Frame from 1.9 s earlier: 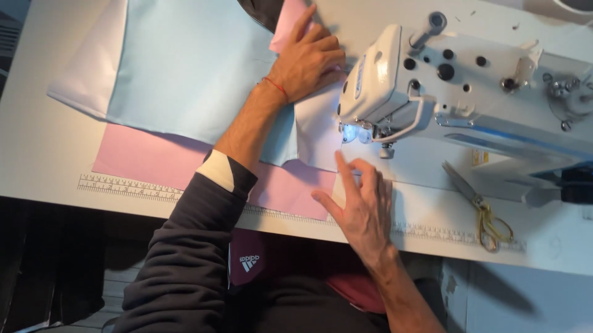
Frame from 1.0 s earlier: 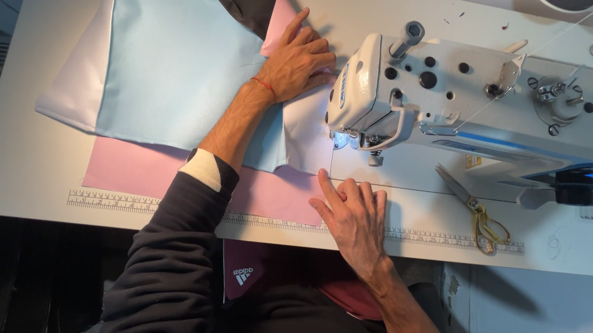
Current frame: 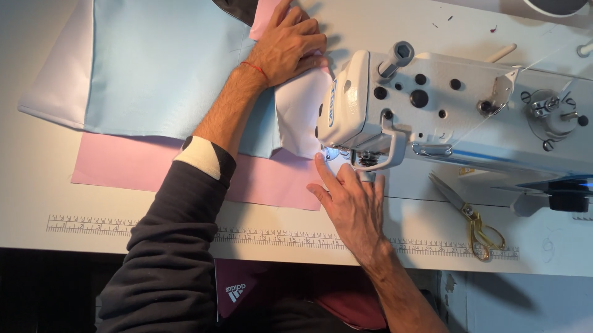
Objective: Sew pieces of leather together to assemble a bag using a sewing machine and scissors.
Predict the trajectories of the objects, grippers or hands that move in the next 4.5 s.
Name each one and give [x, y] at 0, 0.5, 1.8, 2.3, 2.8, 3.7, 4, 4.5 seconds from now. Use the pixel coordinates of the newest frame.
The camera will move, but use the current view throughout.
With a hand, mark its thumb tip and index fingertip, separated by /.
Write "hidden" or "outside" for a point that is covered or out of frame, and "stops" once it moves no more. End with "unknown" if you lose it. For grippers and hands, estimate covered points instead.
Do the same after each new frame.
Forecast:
light blue, pink, white and black leather bag: [173, 74] [173, 67] [167, 66] [172, 61] [177, 62] [104, 158] [71, 159] [67, 150]
gold-handled scissors: [469, 213] [469, 213] [469, 213] [469, 213] [469, 213] [459, 227] [355, 252] [294, 196]
left hand: [328, 65]/[316, 53] [327, 54]/[319, 44] [323, 50]/[314, 41] [327, 51]/[317, 42] [326, 52]/[318, 41] [278, 118]/[241, 94] [245, 101]/[196, 67] [246, 98]/[202, 67]
right hand: [309, 191]/[319, 158] [311, 180]/[318, 150] [469, 211]/[491, 200] [379, 184]/[393, 165] [369, 164]/[379, 157] [467, 253]/[491, 228] [379, 278]/[353, 271] [312, 198]/[301, 208]

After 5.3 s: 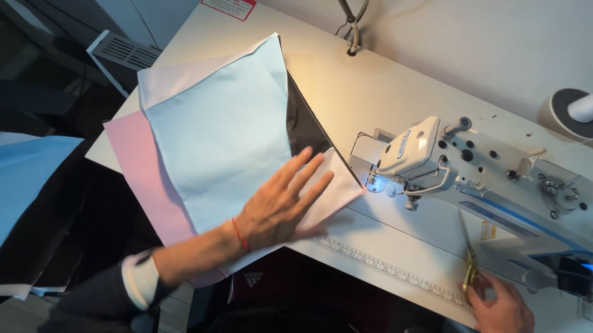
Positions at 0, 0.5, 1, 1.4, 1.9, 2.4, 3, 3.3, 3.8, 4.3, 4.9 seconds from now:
light blue, pink, white and black leather bag: [222, 143] [238, 150] [223, 155] [221, 171] [209, 164] [213, 179] [215, 179] [213, 186] [193, 198] [193, 189] [199, 187]
left hand: [327, 235]/[329, 171] [253, 269]/[262, 262] [135, 200]/[129, 199] [230, 134]/[234, 112] [316, 138]/[307, 118] [294, 127]/[288, 116] [228, 79]/[230, 62] [231, 108]/[231, 84] [160, 138]/[143, 117] [150, 139]/[130, 118] [232, 111]/[224, 109]
right hand: [463, 291]/[481, 276] [413, 255]/[419, 232] [312, 171]/[317, 154] [272, 234]/[275, 222] [300, 286]/[296, 303] [280, 266]/[267, 269] [317, 251]/[283, 236] [292, 256]/[273, 254] [271, 286]/[262, 274] [270, 273]/[266, 270] [287, 265]/[274, 262]

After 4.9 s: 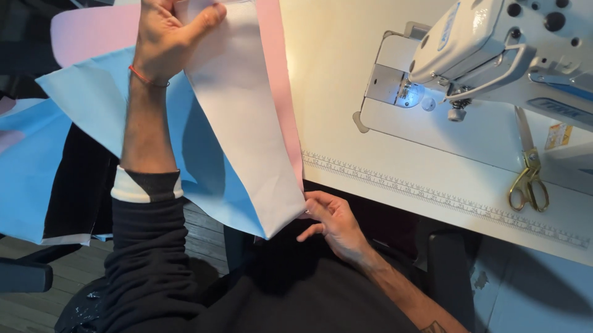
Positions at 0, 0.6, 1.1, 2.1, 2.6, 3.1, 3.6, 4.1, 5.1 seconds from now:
light blue, pink, white and black leather bag: [195, 125] [202, 118] [194, 115] [180, 116] [180, 122] [183, 131] [198, 150] [207, 147] [228, 153]
left hand: [213, 20]/[203, 19] [269, 40]/[269, 20] [263, 40]/[265, 29] [282, 63]/[268, 54] [279, 93]/[262, 55] [292, 103]/[282, 62] [318, 152]/[320, 102] [322, 150]/[321, 102] [344, 164]/[353, 113]
right hand: [311, 202]/[296, 199] [305, 204]/[303, 203] [298, 203]/[295, 209] [303, 213]/[300, 216] [327, 201]/[302, 212] [301, 232]/[297, 237] [351, 214]/[360, 196] [329, 115]/[369, 77] [326, 236]/[338, 242]

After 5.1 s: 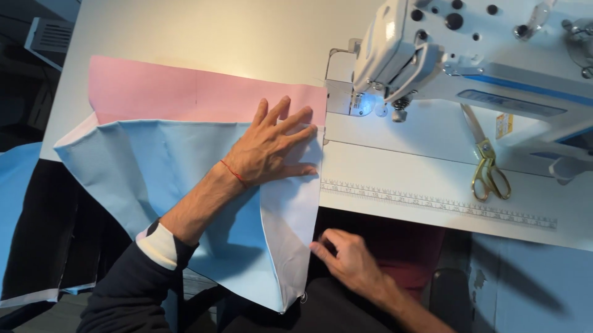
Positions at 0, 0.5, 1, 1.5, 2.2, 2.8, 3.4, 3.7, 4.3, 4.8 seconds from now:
light blue, pink, white and black leather bag: [199, 180] [218, 187] [218, 168] [226, 153] [218, 142] [215, 143] [215, 143] [214, 142] [221, 144] [217, 150]
left hand: [314, 174]/[313, 125] [337, 192]/[339, 143] [352, 166]/[353, 118] [354, 150]/[356, 103] [349, 144]/[352, 96] [350, 144]/[352, 95] [349, 146]/[353, 95] [348, 146]/[353, 95] [347, 139]/[354, 91] [346, 142]/[349, 93]
right hand: [311, 247]/[324, 251] [318, 269]/[308, 273] [336, 240]/[325, 244] [338, 221]/[326, 223] [334, 219]/[324, 228] [335, 218]/[330, 232] [332, 220]/[332, 238] [331, 218]/[331, 236] [394, 109]/[392, 95] [392, 99]/[389, 84]

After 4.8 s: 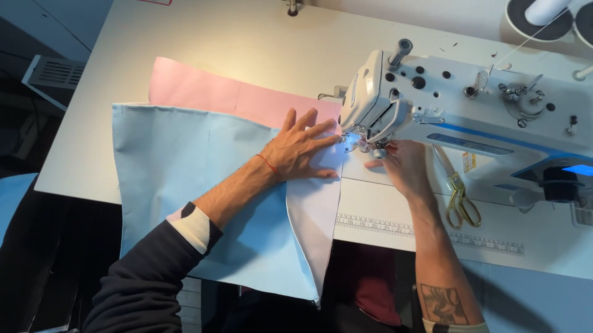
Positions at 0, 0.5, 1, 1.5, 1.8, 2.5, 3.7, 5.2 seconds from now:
light blue, pink, white and black leather bag: [218, 185] [218, 184] [215, 183] [218, 181] [219, 178] [221, 175] [219, 175] [229, 161]
left hand: [335, 179]/[337, 137] [335, 180]/[338, 138] [336, 179]/[338, 137] [336, 177]/[340, 136] [336, 177]/[340, 137] [333, 177]/[342, 136] [344, 167]/[339, 132] [347, 148]/[347, 113]
right hand: [374, 143]/[371, 130] [466, 204]/[472, 197] [474, 198]/[474, 191] [332, 260]/[334, 272] [321, 260]/[320, 266] [322, 262]/[323, 267] [319, 264]/[315, 275] [329, 253]/[323, 258]

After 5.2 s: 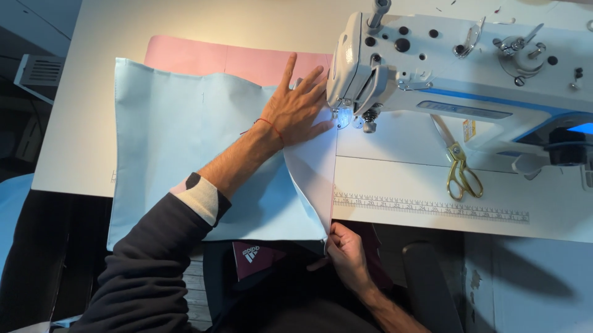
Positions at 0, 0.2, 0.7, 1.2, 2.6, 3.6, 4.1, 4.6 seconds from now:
light blue, pink, white and black leather bag: [213, 146] [211, 148] [213, 145] [211, 134] [212, 116] [219, 121] [211, 117] [216, 116]
left hand: [335, 125]/[334, 87] [329, 154]/[321, 108] [332, 154]/[327, 106] [333, 145]/[326, 103] [335, 131]/[340, 80] [288, 227]/[317, 181] [323, 120]/[313, 125] [330, 66]/[332, 33]
right hand: [323, 234]/[317, 240] [321, 235]/[317, 241] [324, 237]/[318, 241] [323, 229]/[310, 227] [325, 215]/[304, 229] [337, 206]/[347, 218] [324, 187]/[312, 153] [319, 187]/[316, 152]

